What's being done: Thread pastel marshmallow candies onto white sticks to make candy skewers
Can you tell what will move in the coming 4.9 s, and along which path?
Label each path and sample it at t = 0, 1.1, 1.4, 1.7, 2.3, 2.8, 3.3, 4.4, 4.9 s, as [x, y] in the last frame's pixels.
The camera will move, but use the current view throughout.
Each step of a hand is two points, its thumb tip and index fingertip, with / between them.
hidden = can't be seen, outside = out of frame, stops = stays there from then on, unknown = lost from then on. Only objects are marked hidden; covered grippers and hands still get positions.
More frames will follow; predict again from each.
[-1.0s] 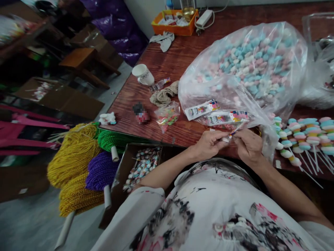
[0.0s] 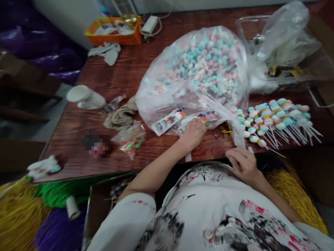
pastel marshmallow skewer: hidden hidden [235, 130] [216, 127] [210, 127] [210, 136] [218, 146] [216, 148] [215, 146]
printed clear candy wrapper: [201, 119] [202, 120] [201, 121] [199, 123] [196, 125] [201, 138] [215, 152] [213, 150] [210, 147]
left hand: [201, 128]/[202, 128] [192, 128]/[194, 130] [191, 126]/[190, 129] [192, 127]/[191, 129] [196, 129]/[197, 128] [214, 144]/[210, 137] [228, 171]/[214, 157] [228, 160]/[218, 150] [212, 149]/[210, 146]

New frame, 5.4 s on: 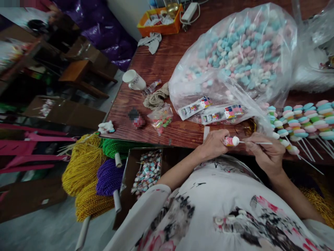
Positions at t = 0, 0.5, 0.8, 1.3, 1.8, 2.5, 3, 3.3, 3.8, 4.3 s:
pastel marshmallow skewer: [232, 141] [230, 143] [231, 142] [228, 137] [230, 138] [217, 157] [213, 159] [220, 157] [209, 143] [220, 145]
printed clear candy wrapper: [228, 142] [228, 145] [229, 143] [227, 138] [230, 140] [216, 158] [212, 159] [211, 154] [209, 145] [219, 145]
left hand: [228, 146]/[226, 142] [240, 151]/[239, 143] [240, 134]/[235, 134] [233, 126]/[233, 127] [234, 132]/[234, 139] [237, 152]/[229, 158] [227, 154]/[221, 157] [224, 156]/[223, 159] [216, 134]/[217, 135] [230, 137]/[230, 139]
right hand: [247, 144]/[244, 144] [241, 141]/[238, 145] [240, 131]/[235, 130] [235, 130]/[235, 131] [233, 129]/[232, 129] [236, 145]/[233, 149] [232, 154]/[225, 152] [229, 151]/[229, 158] [241, 129]/[239, 132] [253, 127]/[253, 130]

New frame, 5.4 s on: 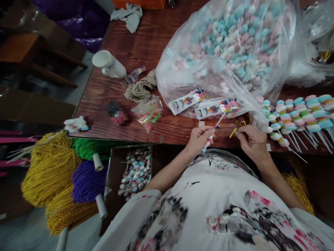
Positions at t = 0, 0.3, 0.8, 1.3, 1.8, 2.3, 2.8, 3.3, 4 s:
pastel marshmallow skewer: [210, 139] [218, 139] [219, 136] [221, 136] [223, 146] [215, 165] [214, 160] [215, 149] [215, 152]
printed clear candy wrapper: [209, 141] [217, 141] [219, 143] [221, 145] [222, 147] [215, 165] [213, 160] [214, 148] [214, 151]
gold twist tie: [233, 132] [222, 133] [225, 132] [227, 134] [228, 137] [227, 144] [226, 152] [225, 160] [224, 162]
left hand: [218, 129]/[216, 133] [227, 130]/[225, 131] [227, 132]/[228, 133] [231, 134]/[231, 133] [235, 144]/[226, 150] [234, 174]/[228, 174] [225, 170]/[223, 164] [210, 156]/[215, 148] [211, 158]/[216, 151]
right hand: [238, 132]/[237, 135] [229, 137]/[221, 134] [231, 136]/[222, 131] [229, 139]/[230, 138] [234, 144]/[234, 149] [244, 176]/[233, 174] [237, 167]/[231, 169] [231, 157]/[225, 161] [230, 162]/[220, 158]

